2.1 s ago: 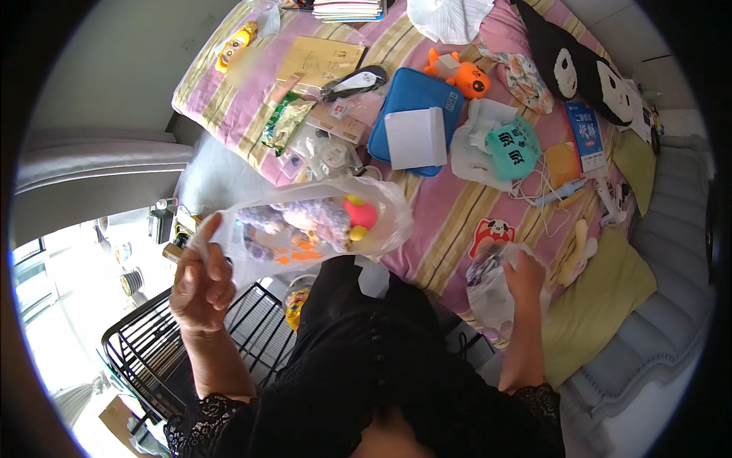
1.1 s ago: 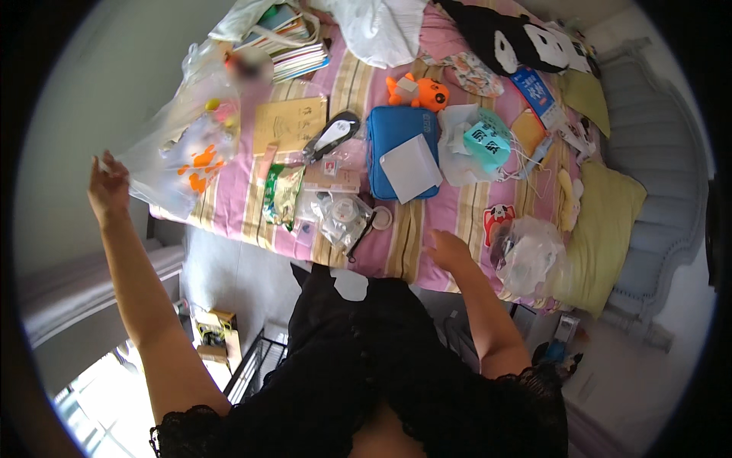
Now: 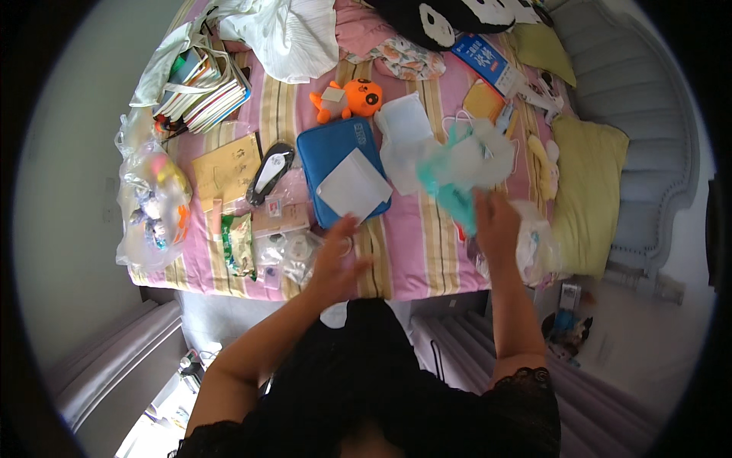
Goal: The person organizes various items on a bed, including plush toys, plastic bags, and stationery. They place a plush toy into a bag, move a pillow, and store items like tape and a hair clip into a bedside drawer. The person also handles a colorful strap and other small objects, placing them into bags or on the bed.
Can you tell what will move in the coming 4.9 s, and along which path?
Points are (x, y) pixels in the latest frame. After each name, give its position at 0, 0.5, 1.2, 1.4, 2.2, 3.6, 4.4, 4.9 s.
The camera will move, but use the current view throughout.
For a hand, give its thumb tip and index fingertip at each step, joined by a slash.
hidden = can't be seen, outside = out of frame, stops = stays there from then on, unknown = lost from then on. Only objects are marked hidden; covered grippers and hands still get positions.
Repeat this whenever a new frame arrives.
green printed plastic bag: (460, 174) (336, 299) (279, 317) (289, 326) (258, 198) (249, 172) stops
pale pink tape roll: (341, 245) (341, 245) (341, 245) (341, 245) (346, 256) (270, 296) (266, 314) (280, 290)
pale pink tape roll: hidden hidden hidden hidden hidden hidden (322, 253) (294, 292)
clear pouch with black zipper: (297, 256) (297, 256) (297, 256) (297, 256) (297, 256) (322, 258) (287, 295) (286, 267)
clear zip bag with white rolls: hidden hidden hidden hidden hidden (280, 296) (282, 325) (288, 310)
left hand: (369, 259)/(352, 220) (310, 308)/(309, 301) (227, 294)/(229, 275) (226, 315)/(235, 305) (223, 229)/(228, 223) (268, 291)/(272, 278) (263, 311)/(278, 301) (277, 282)/(283, 274)
right hand: (475, 195)/(485, 211) (389, 305)/(388, 326) (317, 364)/(328, 365) (349, 339)/(354, 342) (335, 265)/(355, 244) (321, 266)/(335, 266) (321, 253)/(337, 249) (300, 294)/(306, 291)

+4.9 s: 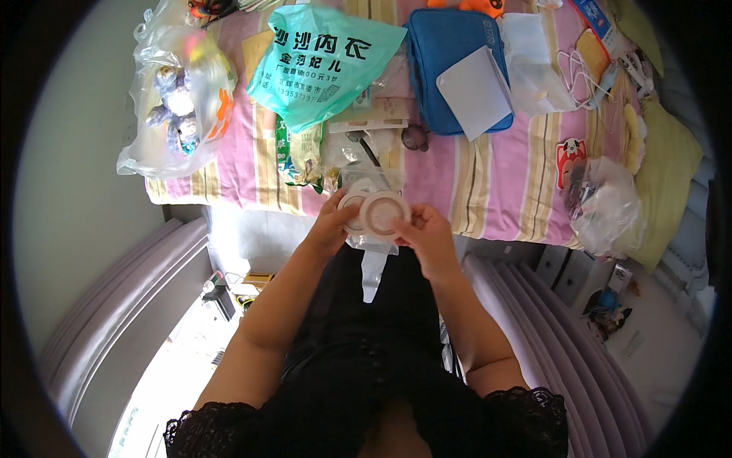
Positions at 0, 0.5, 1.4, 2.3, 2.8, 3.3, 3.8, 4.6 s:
pale pink tape roll: (384, 214) (335, 217) (282, 215) (273, 249) (279, 260) (270, 258) (275, 255) (322, 221)
clear pouch with black zipper: (371, 179) (361, 198) (310, 191) (294, 219) (298, 231) (287, 230) (291, 227) (323, 188)
clear zip bag with white rolls: (368, 238) (362, 236) (309, 226) (300, 259) (303, 272) (295, 268) (300, 266) (335, 247)
flat pink box: (369, 116) (369, 116) (362, 108) (410, 199) (423, 179) stops
small clear plastic case: (340, 187) (340, 187) (340, 187) (340, 187) (339, 188) (379, 169) (376, 188) (366, 249)
small clear bag with green trinket: (356, 133) (356, 133) (356, 133) (356, 133) (356, 133) (356, 133) (363, 114) (333, 202)
left hand: (357, 199)/(362, 189) (332, 209)/(345, 200) (270, 203)/(288, 193) (264, 240)/(283, 231) (272, 252)/(287, 242) (262, 253)/(279, 240) (269, 249)/(285, 238) (314, 216)/(323, 202)
right hand: (395, 218)/(401, 214) (384, 161)/(386, 170) (397, 133)/(393, 146) (437, 198)/(445, 205) (346, 192)/(359, 191) (386, 159)/(388, 158) (373, 115)/(388, 110) (377, 210)/(383, 216)

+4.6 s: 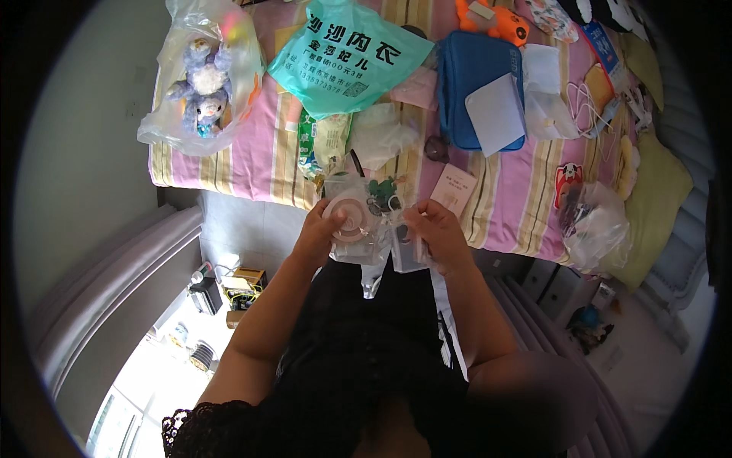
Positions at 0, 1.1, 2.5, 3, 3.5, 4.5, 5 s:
pale pink tape roll: (347, 218) (275, 244) (307, 237) (320, 244) (334, 249) (389, 230) (538, 240)
clear pouch with black zipper: (349, 185) (319, 229) hidden hidden hidden (435, 224) hidden
clear zip bag with white rolls: (357, 244) (308, 257) (319, 263) (322, 273) hidden hidden hidden
small clear plastic case: (408, 245) (407, 115) (410, 248) (403, 259) (412, 287) (502, 250) (571, 296)
small clear bag with green trinket: (384, 198) (294, 198) (325, 208) hidden hidden hidden hidden
long frosted plastic sleeve: (381, 134) (391, 122) (373, 233) (366, 250) (370, 262) (415, 240) (533, 255)
left hand: (342, 211)/(346, 199) (274, 248)/(283, 225) (313, 243)/(311, 225) (326, 251)/(321, 226) (342, 257)/(343, 230) (409, 245)/(404, 211) (549, 254)/(540, 230)
right hand: (408, 211)/(411, 218) (416, 102)/(416, 109) (420, 208)/(415, 222) (400, 226)/(400, 239) (397, 243)/(402, 257) (493, 224)/(483, 227) (568, 269)/(554, 265)

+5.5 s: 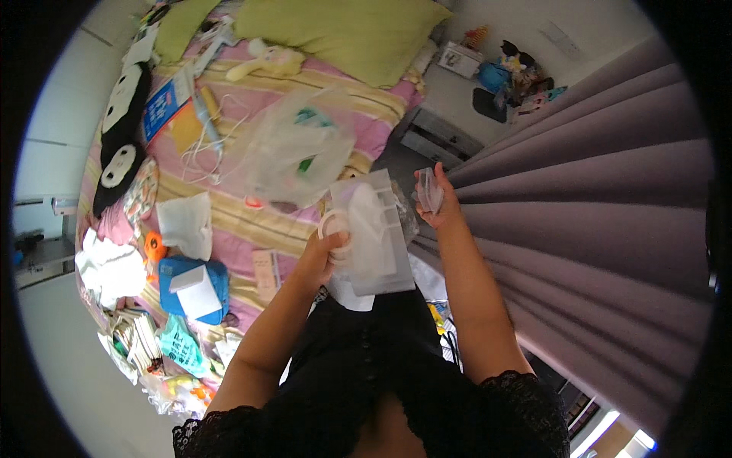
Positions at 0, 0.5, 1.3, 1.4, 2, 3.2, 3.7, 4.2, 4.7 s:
pale pink tape roll: (336, 229) (411, 157) (412, 153) (413, 153) (437, 150) (411, 132) (411, 132) (418, 140) (405, 126)
clear zip bag with white rolls: hidden hidden hidden hidden hidden (406, 151) (416, 150) (430, 154) (422, 141)
small clear plastic case: (429, 190) (461, 188) (445, 187) (456, 185) (456, 180) hidden hidden hidden hidden
long frosted plastic sleeve: (373, 234) (445, 137) (438, 143) (439, 145) (440, 161) hidden (450, 150) stops
left hand: (343, 233)/(350, 220) (420, 156)/(414, 154) (418, 154)/(416, 152) (419, 153)/(418, 153) (442, 152)/(434, 155) (416, 134)/(412, 133) (414, 131)/(415, 130) (420, 140)/(424, 139) (402, 124)/(408, 121)
right hand: (441, 165)/(422, 176) (465, 169)/(460, 175) (443, 179)/(443, 179) (456, 171)/(453, 175) (453, 168)/(450, 172) (431, 162)/(443, 151) (429, 145)/(424, 145) (427, 156)/(433, 150) (427, 175)/(423, 180)

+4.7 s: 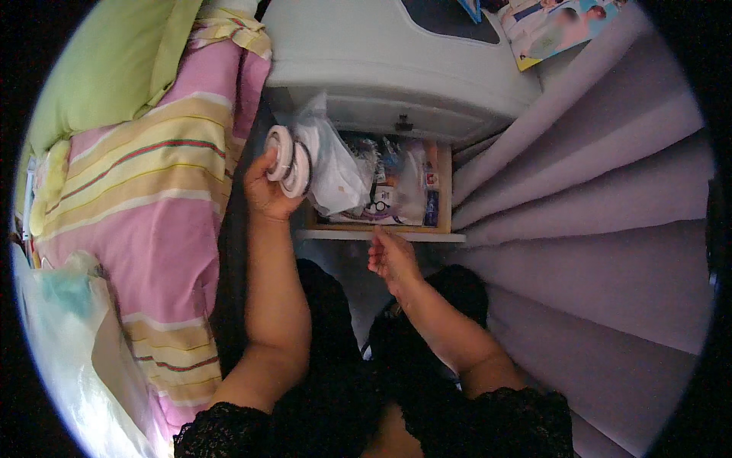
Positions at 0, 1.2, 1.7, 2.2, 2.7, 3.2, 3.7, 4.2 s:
pale pink tape roll: (296, 171) (284, 179) (288, 180) (288, 182) (296, 181) (312, 205) (341, 171) (363, 167)
pale pink tape roll: (278, 153) (269, 161) (272, 161) (272, 162) (280, 160) (294, 176) (321, 138) (351, 148)
clear zip bag with white rolls: (332, 166) (319, 175) (323, 175) (323, 178) (330, 177) (354, 195) (382, 167) (411, 155)
gray wooden drawer: (380, 192) (380, 192) (387, 148) (388, 148) (384, 147) hidden hidden hidden
gray wooden drawer: (398, 117) (398, 117) (398, 117) (398, 117) (398, 117) (390, 127) (400, 173) (400, 173)
purple curtain: (600, 218) (600, 218) (600, 218) (615, 225) (643, 250) stops
left hand: (267, 153)/(280, 137) (251, 167)/(268, 144) (254, 165)/(271, 142) (256, 166)/(274, 142) (265, 166)/(279, 145) (271, 179)/(303, 156) (328, 134)/(338, 121) (363, 148)/(367, 139)
right hand: (379, 226)/(375, 235) (367, 235)/(368, 198) (401, 162)/(410, 148) (473, 172)/(484, 159) (404, 149)/(406, 142) (401, 160)/(389, 166) (417, 251)/(415, 249) (412, 170)/(411, 145)

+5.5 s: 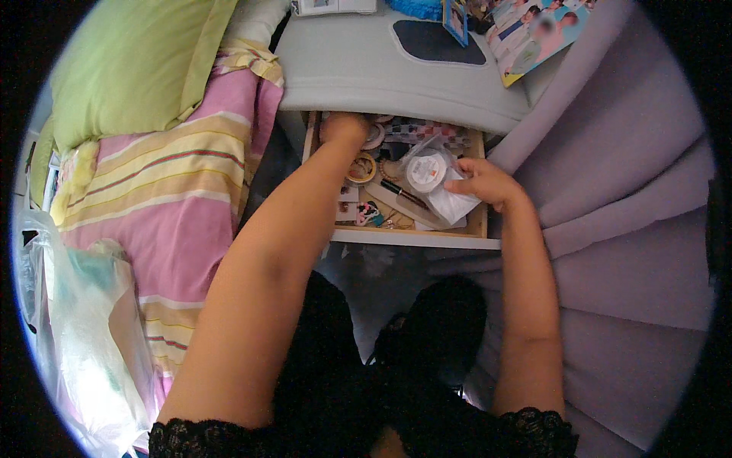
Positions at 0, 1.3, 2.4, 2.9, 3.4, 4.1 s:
clear zip bag with white rolls: (437, 181) (405, 138) hidden hidden hidden hidden
gray wooden drawer: (397, 189) (393, 166) (353, 143) hidden hidden hidden
purple curtain: (618, 229) (611, 211) hidden hidden hidden hidden
left hand: (371, 115)/(352, 106) (417, 233)/(403, 225) (355, 325)/(346, 288) outside outside outside
right hand: (447, 188)/(445, 176) (514, 141)/(526, 143) (395, 202)/(408, 188) (155, 452)/(149, 422) outside outside

